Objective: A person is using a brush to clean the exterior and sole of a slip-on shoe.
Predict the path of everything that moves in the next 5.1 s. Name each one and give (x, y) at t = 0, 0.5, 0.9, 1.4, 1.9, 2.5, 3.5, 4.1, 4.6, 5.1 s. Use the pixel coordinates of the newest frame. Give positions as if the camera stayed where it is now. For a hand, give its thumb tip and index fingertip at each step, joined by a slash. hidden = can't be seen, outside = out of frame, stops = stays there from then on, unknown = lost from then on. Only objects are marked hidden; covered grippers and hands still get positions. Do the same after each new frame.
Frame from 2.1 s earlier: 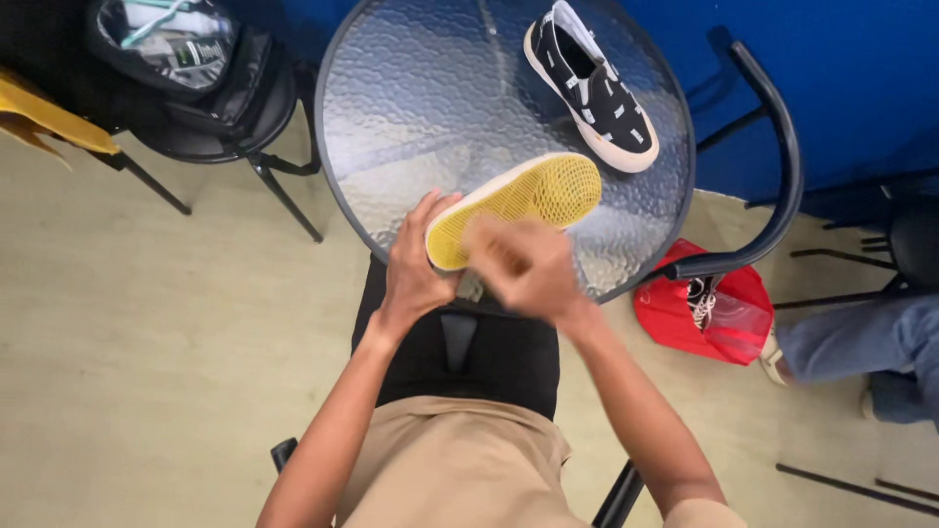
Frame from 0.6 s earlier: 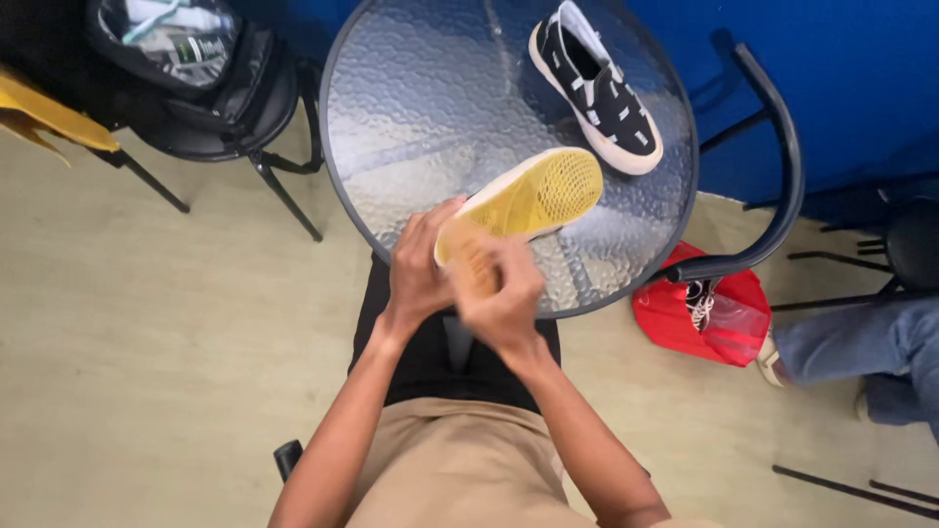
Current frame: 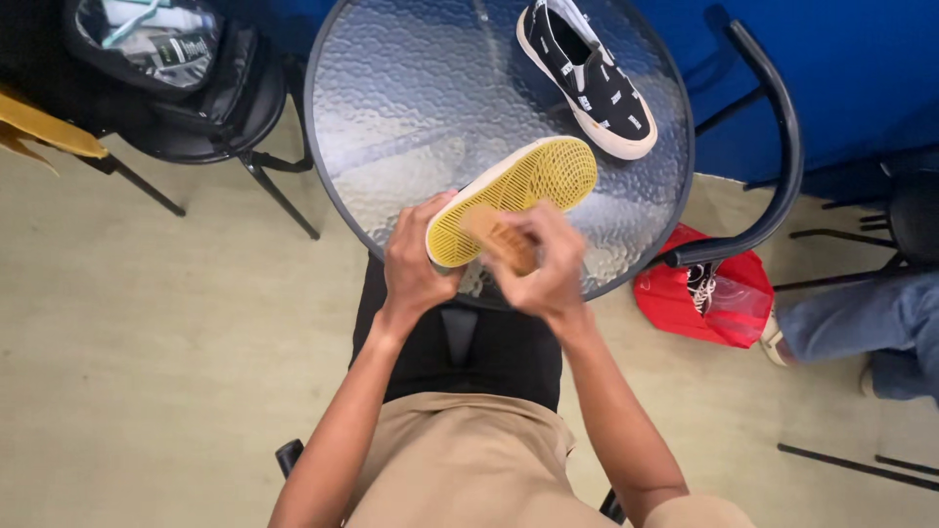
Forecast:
black patterned slip-on shoe with yellow sole: (511, 197) (514, 198) (513, 198) (514, 201) (508, 204) (508, 203) (514, 201) (521, 193) (528, 200) (528, 203)
wooden brush with yellow bristles: (499, 239) (510, 263) (490, 253) (498, 220) (527, 199) (536, 187) (541, 184) (534, 214) (516, 233) (563, 206)
left hand: (468, 252)/(453, 199) (464, 253)/(453, 196) (464, 254)/(451, 201) (467, 256)/(451, 205) (465, 254)/(450, 203) (468, 256)/(453, 204) (489, 264)/(454, 193) (475, 266)/(485, 186) (479, 267)/(487, 194) (484, 265)/(486, 193)
right hand: (481, 256)/(495, 230) (496, 273)/(507, 251) (489, 273)/(500, 249) (485, 238)/(494, 212) (518, 222)/(525, 202) (524, 216)/(540, 197) (528, 218)/(545, 193) (514, 210)/(541, 218) (506, 223)/(528, 232) (539, 207)/(565, 210)

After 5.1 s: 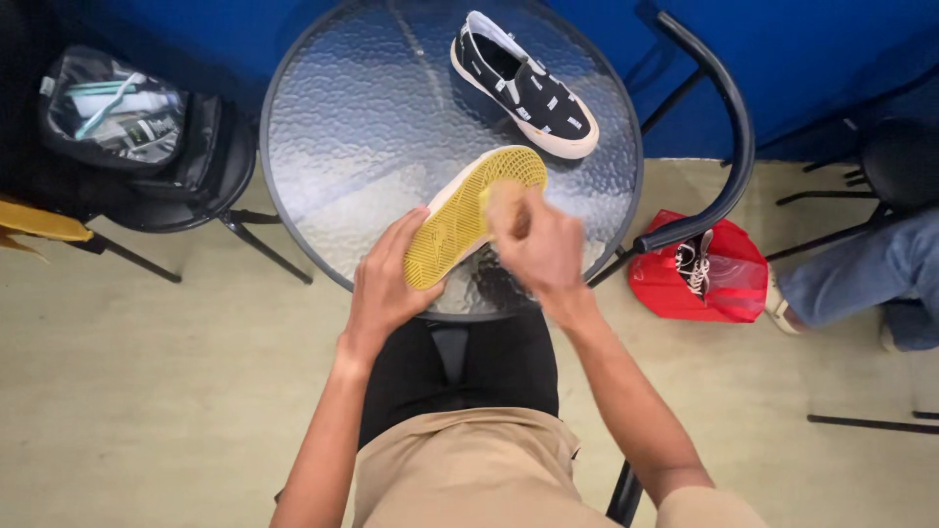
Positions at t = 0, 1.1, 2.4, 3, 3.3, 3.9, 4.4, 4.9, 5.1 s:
black patterned slip-on shoe with yellow sole: (472, 216) (440, 216) (433, 232) (435, 235) (445, 247) (432, 234) stops
wooden brush with yellow bristles: (506, 213) (549, 187) (537, 181) (534, 210) (578, 200) (497, 248) (521, 203) (472, 223) (515, 193)
left hand: (443, 281)/(429, 213) (387, 274)/(389, 201) (446, 270)/(416, 204) (454, 260)/(433, 230) (456, 266)/(447, 228) (453, 235)/(441, 209) (439, 205)/(421, 210) (419, 175)/(421, 192) (428, 175)/(427, 192)
right hand: (483, 217)/(510, 216) (520, 194)/(545, 195) (506, 188)/(533, 187) (507, 213)/(533, 204) (555, 205)/(578, 200) (488, 247)/(511, 233) (497, 221)/(524, 218) (472, 211)/(494, 210) (479, 206)/(506, 204)

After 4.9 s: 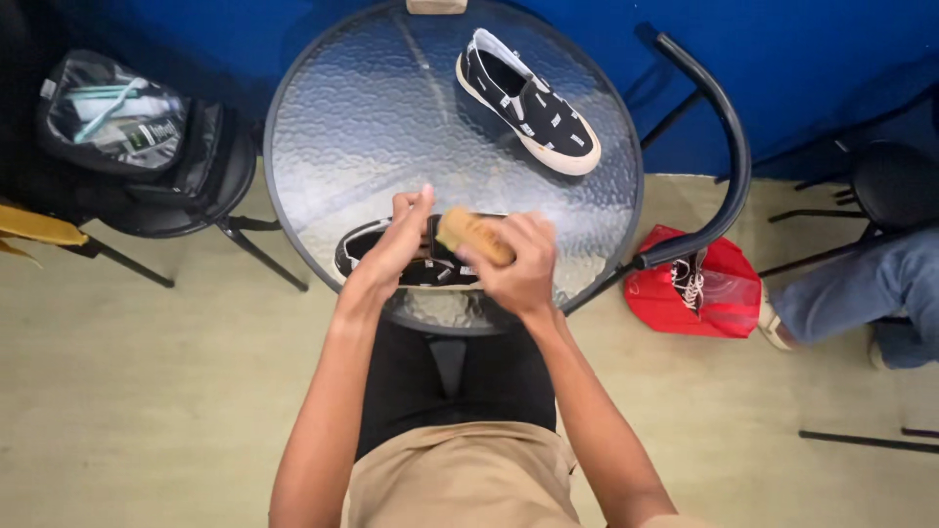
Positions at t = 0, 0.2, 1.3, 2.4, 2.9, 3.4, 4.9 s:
wooden brush with yellow bristles: (475, 236) (519, 207) (454, 247) (458, 235) (520, 200) (489, 206) (431, 316)
left hand: (423, 187)/(423, 203) (432, 187)/(430, 203) (403, 208)/(412, 234) (418, 194)/(457, 210) (421, 195)/(456, 205) (417, 197)/(456, 214) (416, 227)/(432, 233)
right hand: (476, 224)/(497, 223) (483, 219)/(510, 218) (453, 244)/(474, 231) (461, 232)/(479, 212) (493, 216)/(516, 210) (469, 214)/(492, 204) (433, 317)/(458, 301)

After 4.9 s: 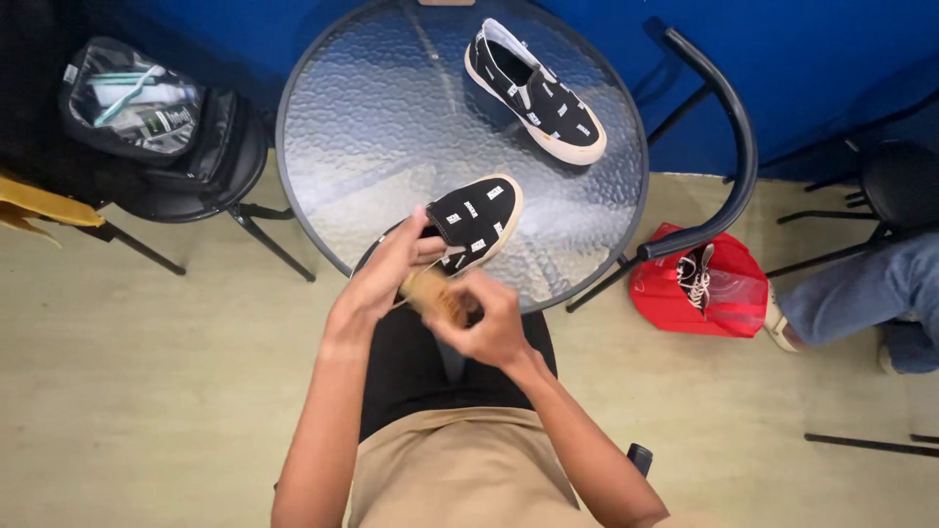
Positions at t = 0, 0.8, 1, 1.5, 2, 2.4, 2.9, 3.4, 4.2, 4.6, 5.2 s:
black patterned slip-on shoe with yellow sole: (443, 235) (441, 234) (436, 241) (438, 240) (465, 223) (479, 218) (479, 219) (463, 229) (471, 208) (459, 226) (455, 249)
wooden brush with yellow bristles: (437, 296) (419, 318) (511, 259) (505, 264) (463, 303) (503, 319) (552, 303) (538, 298) (539, 267) (605, 252) (496, 224)
left hand: (425, 208)/(440, 217) (443, 224)/(434, 221) (408, 275)/(399, 219) (384, 259)/(381, 236) (388, 290)/(426, 265) (435, 314)/(443, 256) (439, 237)/(488, 229) (453, 278)/(445, 260) (477, 261)/(483, 183) (429, 276)/(404, 194) (441, 296)/(387, 227)
right hand: (439, 297)/(464, 282) (419, 322)/(433, 313) (485, 271)/(513, 276) (480, 275)/(502, 280) (458, 305)/(485, 314) (492, 318)/(519, 327) (522, 312)/(541, 322) (535, 298)/(560, 306) (529, 279)/(547, 279) (589, 263)/(606, 256) (494, 243)/(500, 214)

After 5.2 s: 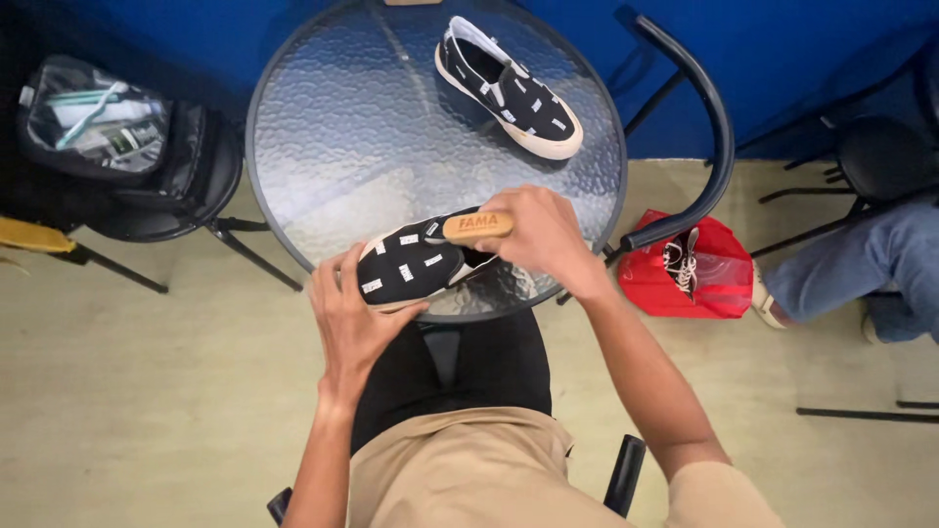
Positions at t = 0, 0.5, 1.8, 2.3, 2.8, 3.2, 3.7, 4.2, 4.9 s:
wooden brush with yellow bristles: (477, 226) (489, 233) (472, 234) (509, 225) (508, 232) (500, 227) (458, 220) (433, 278) (489, 281)
left hand: (426, 302)/(365, 237) (427, 304)/(367, 253) (435, 322)/(404, 275) (466, 324)/(460, 253) (465, 297)/(457, 253) (454, 319)/(456, 258) (439, 326)/(361, 277) (436, 318)/(369, 276) (440, 318)/(372, 274)
right hand: (476, 244)/(480, 215) (506, 235)/(487, 216) (459, 257)/(480, 237) (501, 233)/(523, 211) (498, 241)/(518, 219) (489, 239)/(509, 215) (443, 244)/(462, 225) (427, 290)/(446, 270) (477, 293)/(502, 287)

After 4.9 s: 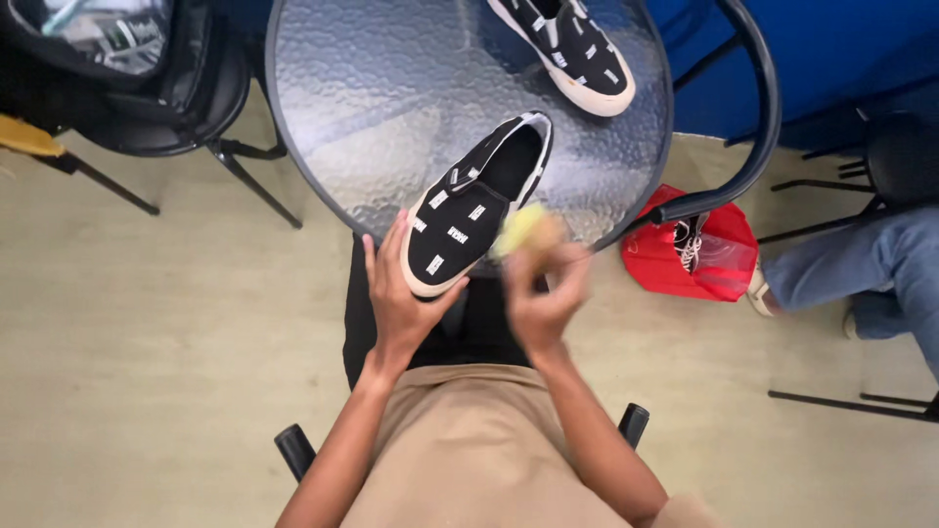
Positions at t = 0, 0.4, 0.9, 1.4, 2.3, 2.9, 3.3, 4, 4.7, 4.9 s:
black patterned slip-on shoe with yellow sole: (475, 204) (478, 204) (473, 207) (476, 200) (468, 218) (473, 210) (477, 201) (458, 175) (463, 192) (451, 198)
wooden brush with yellow bristles: (530, 241) (469, 272) (518, 182) (429, 241) (485, 140) (511, 157) (535, 192) (566, 215) (584, 210) (551, 226)
left hand: (471, 275)/(406, 221) (469, 278)/(404, 222) (469, 280)/(402, 224) (469, 281)/(402, 226) (467, 283)/(391, 222) (471, 282)/(404, 221) (465, 274)/(400, 205) (461, 245)/(464, 152) (497, 222)/(475, 245) (455, 221)/(437, 247)
right hand: (515, 252)/(543, 249) (479, 265)/(502, 245) (502, 212)/(516, 187) (445, 238)/(452, 204) (464, 170)/(485, 141) (491, 194)/(507, 169) (519, 215)/(543, 192) (563, 227)/(589, 207) (576, 219)/(612, 202) (543, 237)/(568, 219)

